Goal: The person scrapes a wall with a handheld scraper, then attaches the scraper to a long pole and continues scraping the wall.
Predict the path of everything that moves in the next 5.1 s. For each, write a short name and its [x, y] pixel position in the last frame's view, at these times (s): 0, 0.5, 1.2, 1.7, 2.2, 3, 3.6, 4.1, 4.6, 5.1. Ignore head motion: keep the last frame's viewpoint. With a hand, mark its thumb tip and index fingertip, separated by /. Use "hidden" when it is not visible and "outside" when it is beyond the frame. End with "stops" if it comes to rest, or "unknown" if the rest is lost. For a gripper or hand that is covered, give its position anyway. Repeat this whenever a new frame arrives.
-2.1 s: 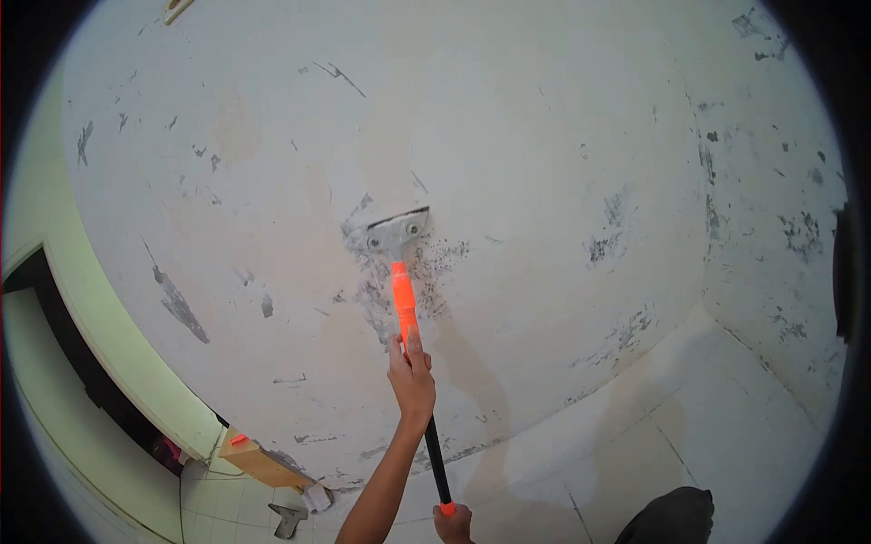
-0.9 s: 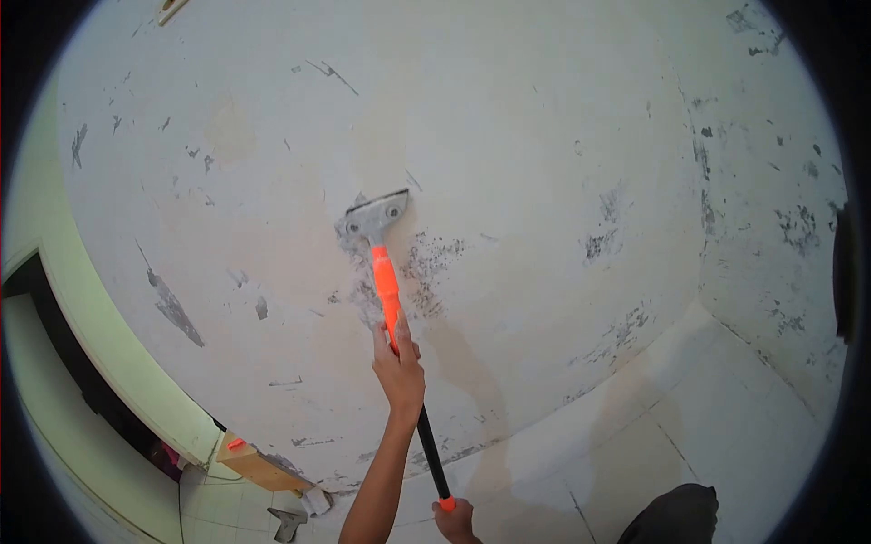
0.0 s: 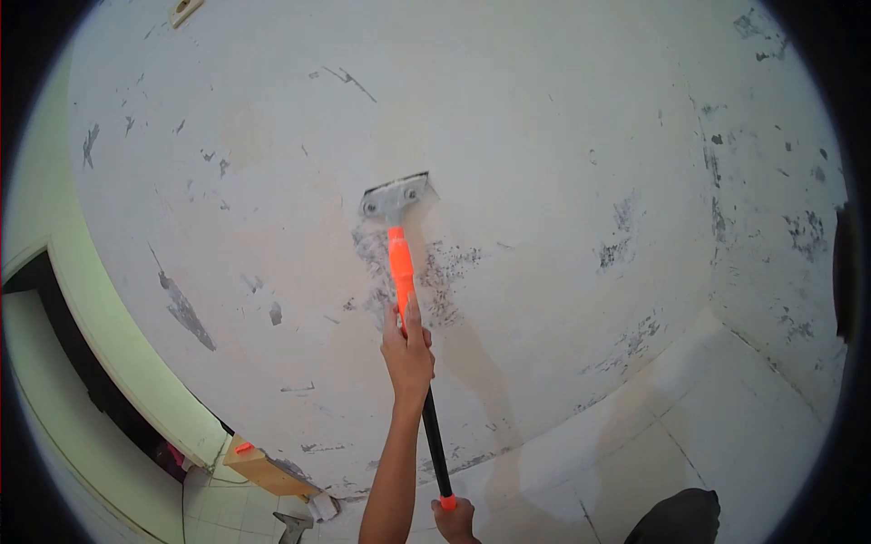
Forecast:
long-handled scraper with orange and black handle: [403, 277] [397, 244] [395, 283] [381, 284] [390, 293] [375, 239] [386, 261] [414, 246] [423, 233] [422, 223]
left hand: [413, 306]/[417, 316] [405, 271]/[412, 288] [403, 299]/[409, 314] [390, 304]/[397, 316] [390, 315]/[398, 328] [381, 265]/[390, 286] [389, 276]/[396, 294] [417, 262]/[418, 274] [425, 247]/[432, 266] [426, 236]/[430, 257]
right hand: [435, 500]/[444, 512] [427, 488]/[435, 501] [419, 507]/[429, 518] [411, 512]/[422, 520] [414, 513]/[422, 523] [409, 490]/[419, 499] [405, 499]/[417, 512] [416, 492]/[428, 506] [438, 483]/[450, 497] [433, 482]/[447, 497]

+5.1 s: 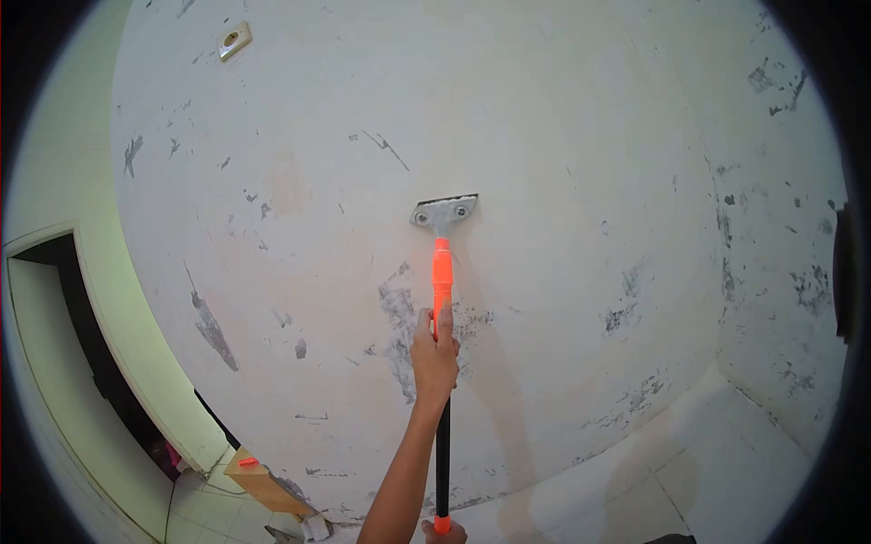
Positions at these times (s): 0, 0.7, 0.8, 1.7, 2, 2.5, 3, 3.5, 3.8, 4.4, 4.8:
long-handled scraper with orange and black handle: [442, 287] [459, 237] [461, 242] [475, 321] [478, 343] [480, 327] [478, 327] [471, 329] [471, 339] [462, 343] [456, 347]
left hand: [444, 302]/[446, 319] [466, 259]/[466, 282] [466, 266]/[468, 283] [479, 347]/[484, 359] [481, 361]/[486, 373] [484, 352]/[487, 363] [482, 348]/[485, 359] [477, 355]/[484, 370] [475, 359]/[481, 374] [468, 364]/[474, 377] [461, 365]/[467, 381]
right hand: [427, 514]/[438, 529] [463, 500]/[446, 509] [469, 500]/[452, 511] [506, 519]/[495, 535] [507, 525]/[496, 540] [508, 523]/[498, 538] [508, 521]/[497, 536] [509, 519]/[500, 535] [505, 522]/[495, 537] [499, 524]/[488, 540] [496, 525]/[485, 542]

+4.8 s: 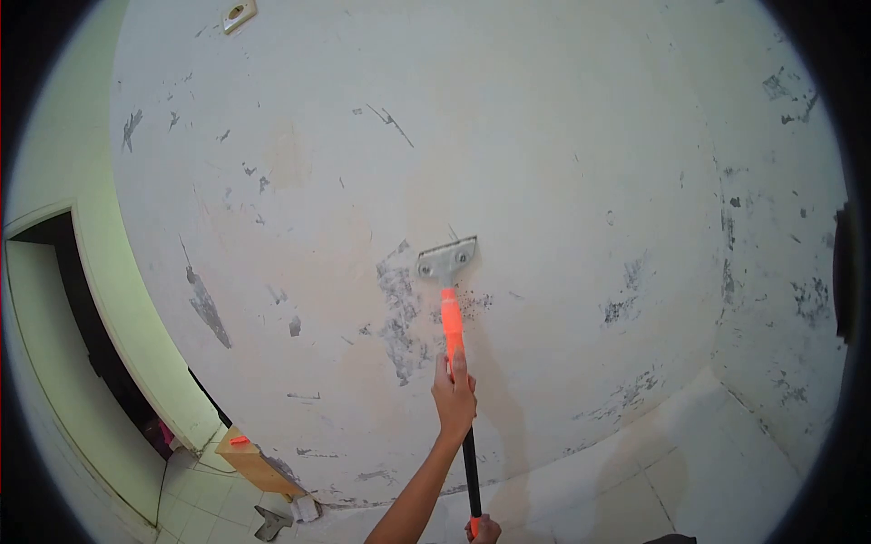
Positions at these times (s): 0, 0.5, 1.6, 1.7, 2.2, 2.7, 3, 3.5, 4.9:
long-handled scraper with orange and black handle: [453, 330] [446, 323] [432, 238] [434, 220] [418, 339] [402, 316] [402, 325] [386, 296] [434, 396]
left hand: [458, 349]/[463, 365] [451, 336]/[453, 356] [438, 258]/[443, 283] [438, 240]/[442, 266] [416, 358]/[426, 374] [395, 341]/[410, 357] [392, 344]/[406, 361] [376, 321]/[395, 340] [425, 417]/[436, 425]
right hand: [485, 514]/[474, 530] [471, 515]/[460, 531] [463, 482]/[448, 502] [464, 473]/[444, 492] [465, 518]/[454, 531] [460, 516]/[450, 530] [456, 519]/[444, 530] [451, 515]/[435, 526] [479, 542]/outside

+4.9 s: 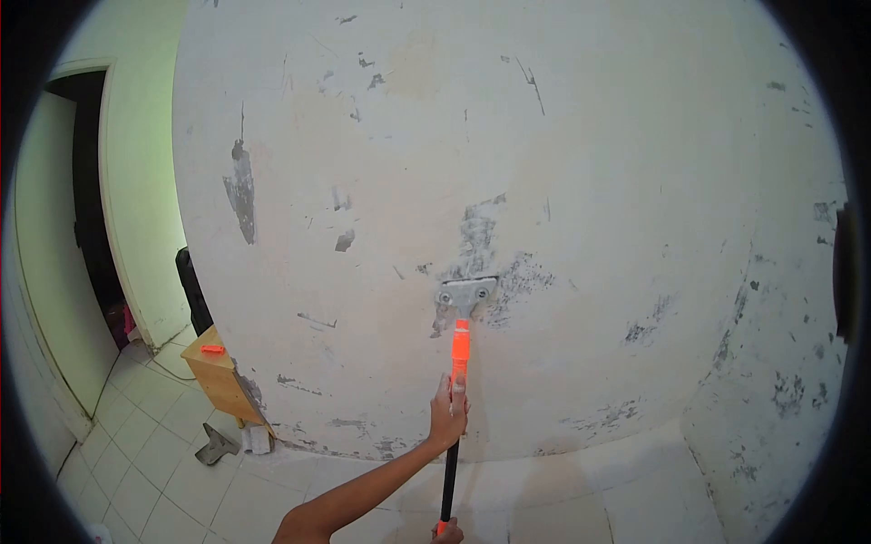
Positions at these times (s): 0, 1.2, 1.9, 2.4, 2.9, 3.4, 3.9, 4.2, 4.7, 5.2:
long-handled scraper with orange and black handle: [460, 358] [446, 341] [437, 350] [429, 348] [429, 343] [431, 331] [432, 327] [434, 339] [432, 318] [434, 317]
left hand: [460, 376]/[461, 388] [446, 362]/[454, 377] [434, 365]/[444, 379] [426, 364]/[438, 379] [425, 361]/[437, 378] [427, 354]/[437, 373] [428, 344]/[438, 366] [432, 353]/[441, 372] [429, 338]/[437, 360] [432, 338]/[440, 359]
right hand: [451, 519]/[443, 533] [457, 513]/[441, 524] [455, 512]/[440, 525] [449, 515]/[439, 531] [444, 512]/[428, 525] [442, 511]/[423, 525] [438, 510]/[418, 524] [440, 511]/[422, 525] [437, 507]/[416, 519] [435, 506]/[414, 519]

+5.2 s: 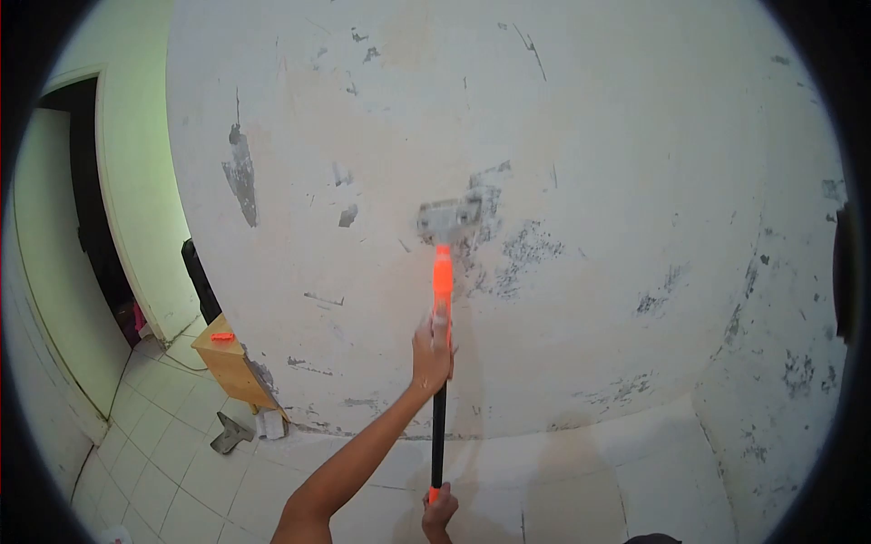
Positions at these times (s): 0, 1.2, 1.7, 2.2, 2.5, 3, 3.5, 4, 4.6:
long-handled scraper with orange and black handle: [442, 290] [449, 290] [452, 291] [453, 278] [455, 278] [457, 280] [455, 261] [454, 243] [446, 223]
left hand: [441, 310]/[449, 332] [450, 305]/[456, 329] [452, 303]/[458, 327] [452, 295]/[457, 320] [454, 293]/[459, 319] [455, 290]/[460, 316] [455, 277]/[460, 307] [453, 263]/[459, 295] [446, 246]/[457, 277]
right hand: [449, 484]/[428, 498] [448, 484]/[425, 498] [444, 484]/[428, 500] [451, 480]/[428, 495] [453, 480]/[430, 493] [458, 478]/[434, 491] [458, 474]/[433, 489] [458, 472]/[433, 487] [455, 466]/[430, 483]

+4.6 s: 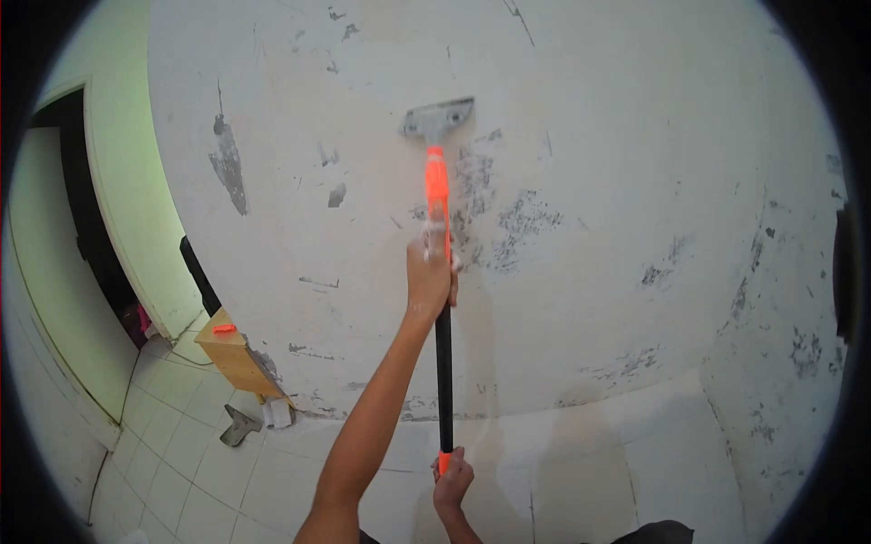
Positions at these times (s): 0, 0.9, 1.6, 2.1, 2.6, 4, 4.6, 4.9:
long-handled scraper with orange and black handle: [437, 196] [431, 235] [409, 159] [391, 131] [391, 105] [382, 117] [377, 59] [382, 77]
left hand: [435, 219]/[450, 251] [430, 250]/[443, 279] [407, 168]/[425, 206] [387, 136]/[403, 177] [383, 104]/[400, 151] [374, 123]/[395, 164] [368, 65]/[388, 110] [375, 79]/[392, 126]
right hand: [459, 448]/[434, 466] [454, 453]/[436, 469] [438, 445]/[424, 445] [409, 458]/[392, 446] [404, 447]/[389, 435] [409, 441]/[396, 432] [406, 416]/[390, 411] [411, 428]/[395, 422]

